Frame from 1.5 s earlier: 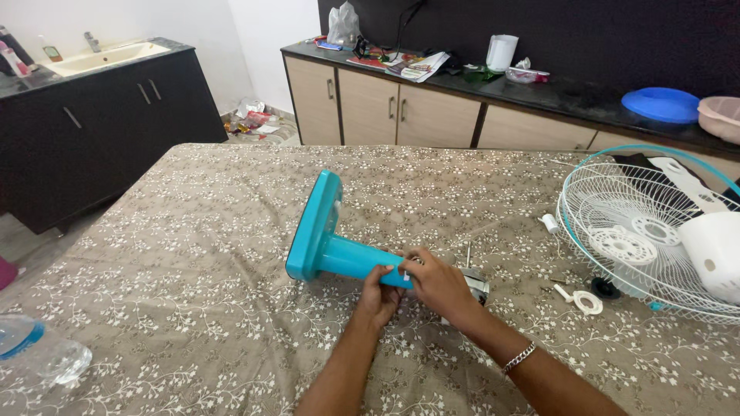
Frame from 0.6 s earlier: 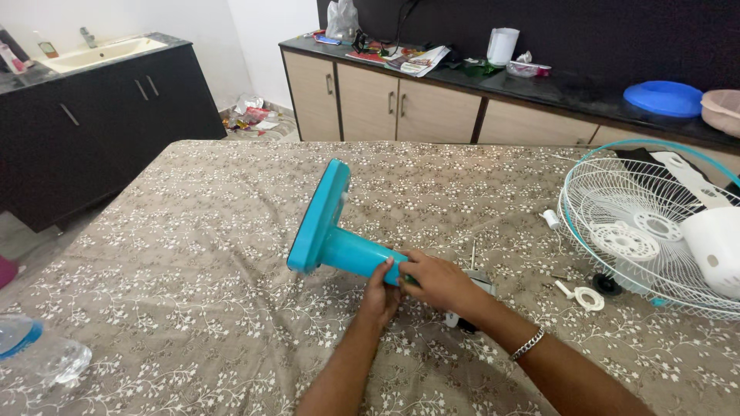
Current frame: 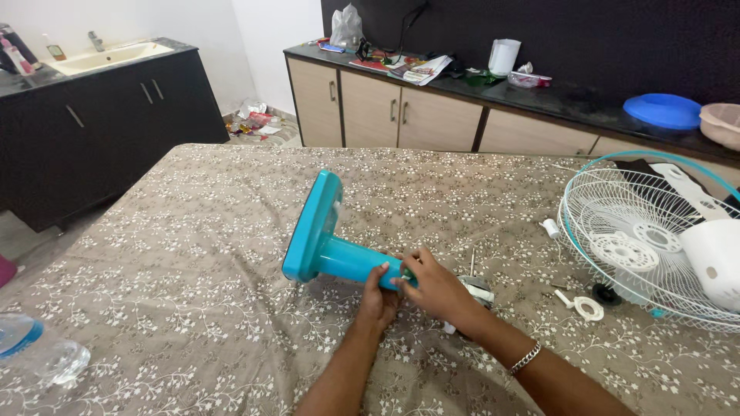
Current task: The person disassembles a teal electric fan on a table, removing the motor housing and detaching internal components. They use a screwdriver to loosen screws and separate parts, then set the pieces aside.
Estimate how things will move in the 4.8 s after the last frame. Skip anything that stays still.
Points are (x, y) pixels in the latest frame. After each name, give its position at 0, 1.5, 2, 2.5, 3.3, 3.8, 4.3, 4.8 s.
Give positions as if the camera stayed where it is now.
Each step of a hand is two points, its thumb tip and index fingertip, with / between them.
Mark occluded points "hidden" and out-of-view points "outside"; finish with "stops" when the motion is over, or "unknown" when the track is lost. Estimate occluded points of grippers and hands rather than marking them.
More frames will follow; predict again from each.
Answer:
teal fan base with stem: (328, 243) (327, 247) (330, 244) (329, 242) (341, 222) stops
green-handled screwdriver: (408, 275) (537, 254) (585, 274) (569, 277) (517, 282) (495, 283) (494, 289) (490, 291)
small white plastic knob: hidden (522, 244) (573, 268) (571, 273) (568, 280) stops
left hand: (386, 261)/(397, 255) (378, 267)/(377, 256) (379, 263)/(390, 261) (377, 259)/(383, 258) (359, 255)/(361, 254) (351, 259)/(316, 246) (432, 301)/(424, 259) (424, 317)/(426, 289)
right hand: (400, 285)/(405, 265) (519, 252)/(517, 236) (573, 277)/(574, 264) (561, 280)/(562, 275) (504, 283)/(502, 278) (487, 289)/(482, 279) (482, 289)/(485, 279) (482, 292)/(483, 283)

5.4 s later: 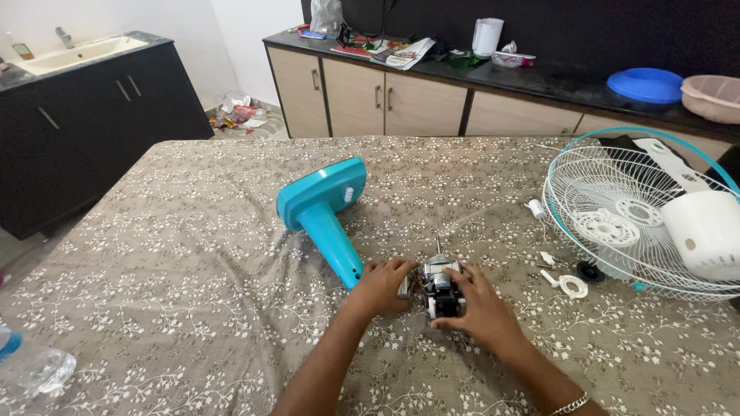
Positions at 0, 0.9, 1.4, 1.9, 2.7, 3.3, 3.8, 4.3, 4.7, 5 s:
fan motor with white bracket: (439, 284) (428, 260) (424, 255) (415, 268) (425, 261) (426, 258) (423, 265) (418, 263) stops
green-handled screwdriver: hidden hidden hidden hidden hidden hidden hidden hidden (464, 247) (457, 265)
left hand: (406, 310)/(416, 265) (413, 273)/(401, 246) (418, 262)/(393, 235) (418, 294)/(389, 288) (438, 279)/(401, 260) (435, 267)/(411, 243) (431, 287)/(416, 252) (427, 278)/(407, 252) (428, 281)/(408, 252) (422, 275)/(403, 250)
right hand: (432, 327)/(448, 269) (448, 271)/(439, 246) (424, 281)/(439, 240) (430, 286)/(436, 253) (437, 276)/(447, 254) (437, 271)/(443, 253) (438, 283)/(437, 241) (437, 293)/(444, 240) (455, 253)/(446, 247) (446, 271)/(444, 262)

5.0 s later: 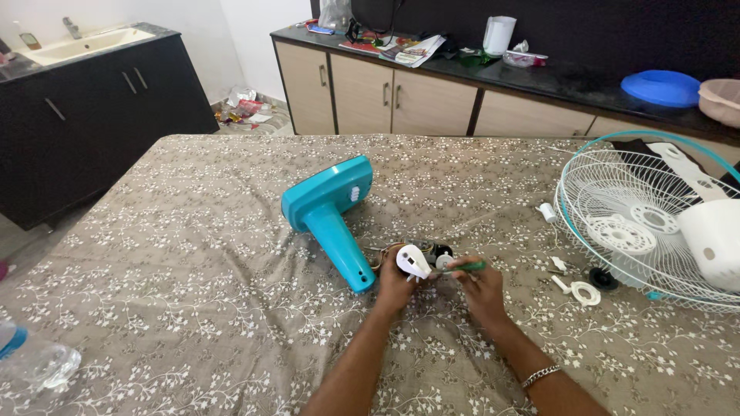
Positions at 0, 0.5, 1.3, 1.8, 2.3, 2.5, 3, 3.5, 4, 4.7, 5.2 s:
green-handled screwdriver: (465, 267) (475, 274) (462, 283) (464, 282) (455, 274) (451, 276) (452, 275) (451, 274) (453, 277) (451, 273) (455, 278)
right hand: (453, 273)/(451, 263) (459, 274)/(466, 270) (447, 284)/(453, 276) (450, 283)/(455, 274) (441, 273)/(449, 255) (444, 284)/(446, 269) (448, 286)/(453, 277) (448, 286)/(454, 281) (452, 283)/(457, 273) (453, 285)/(455, 279) (452, 286)/(456, 272)

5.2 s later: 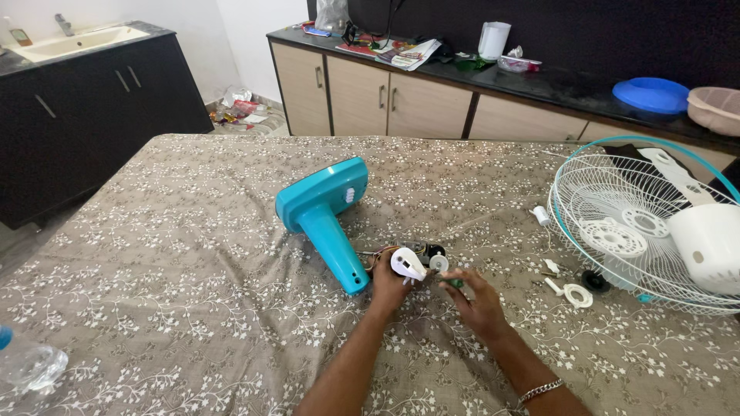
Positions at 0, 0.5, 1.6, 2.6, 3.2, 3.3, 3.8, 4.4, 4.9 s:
green-handled screwdriver: (451, 281) (456, 278) (447, 281) (546, 263) (541, 269) (541, 270) (500, 263) (463, 275) (456, 278)
left hand: (425, 272)/(406, 252) (424, 272)/(405, 252) (417, 275)/(406, 252) (426, 273)/(406, 253) (424, 271)/(404, 251) (424, 271)/(405, 252) (420, 274)/(404, 250) (426, 277)/(405, 253) (409, 269)/(403, 255)
right hand: (448, 288)/(452, 275) (440, 282)/(445, 269) (443, 286)/(440, 267) (531, 267)/(533, 267) (528, 274)/(534, 271) (530, 275)/(535, 274) (485, 263)/(488, 256) (443, 284)/(453, 255) (438, 288)/(447, 266)

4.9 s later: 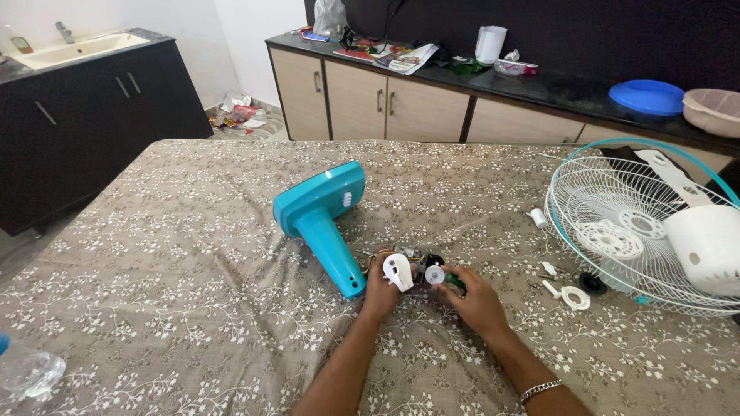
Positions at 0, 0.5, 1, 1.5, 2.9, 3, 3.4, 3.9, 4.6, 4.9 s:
fan motor with white bracket: (415, 269) (412, 269) (411, 278) (412, 280) (422, 289) (423, 288) (420, 280) (422, 269) (430, 273) (428, 273)
green-handled screwdriver: (453, 280) (468, 267) (444, 278) (446, 279) (447, 268) (449, 267) (458, 256) (478, 262) (457, 280) (468, 275)
left hand: (407, 272)/(401, 257) (393, 258)/(396, 253) (388, 256)/(402, 257) (391, 257)/(404, 259) (410, 315)/(426, 265) (415, 310)/(429, 267) (420, 304)/(417, 258) (429, 288)/(414, 244) (423, 295)/(423, 248) (416, 289)/(424, 248)
right hand: (435, 290)/(444, 268) (458, 265)/(456, 259) (435, 280)/(432, 265) (434, 278)/(429, 271) (433, 274)/(431, 271) (436, 273)/(434, 267) (454, 260)/(444, 258) (469, 260)/(463, 256) (431, 297)/(450, 269) (448, 280)/(461, 272)

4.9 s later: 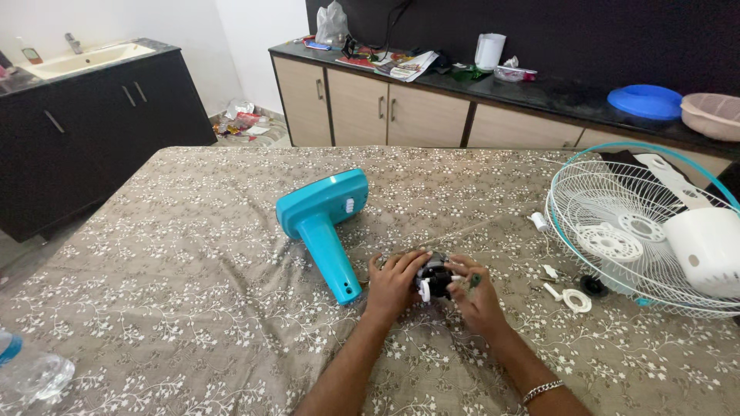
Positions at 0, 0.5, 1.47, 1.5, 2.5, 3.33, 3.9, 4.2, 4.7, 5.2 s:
fan motor with white bracket: (431, 277) (428, 265) stops
green-handled screwdriver: (472, 280) (466, 269) (453, 272) (453, 272) (440, 273) (438, 266) stops
left hand: (419, 294)/(428, 253) (423, 288)/(418, 246) stops
right hand: (452, 285)/(464, 277) (466, 271)/(467, 261) (439, 276)/(447, 265) (440, 275)/(447, 265) (429, 281)/(433, 263) (431, 286)/(423, 268) (434, 272)/(438, 247) (438, 270)/(440, 245) (440, 270)/(439, 241) (438, 272)/(435, 250)

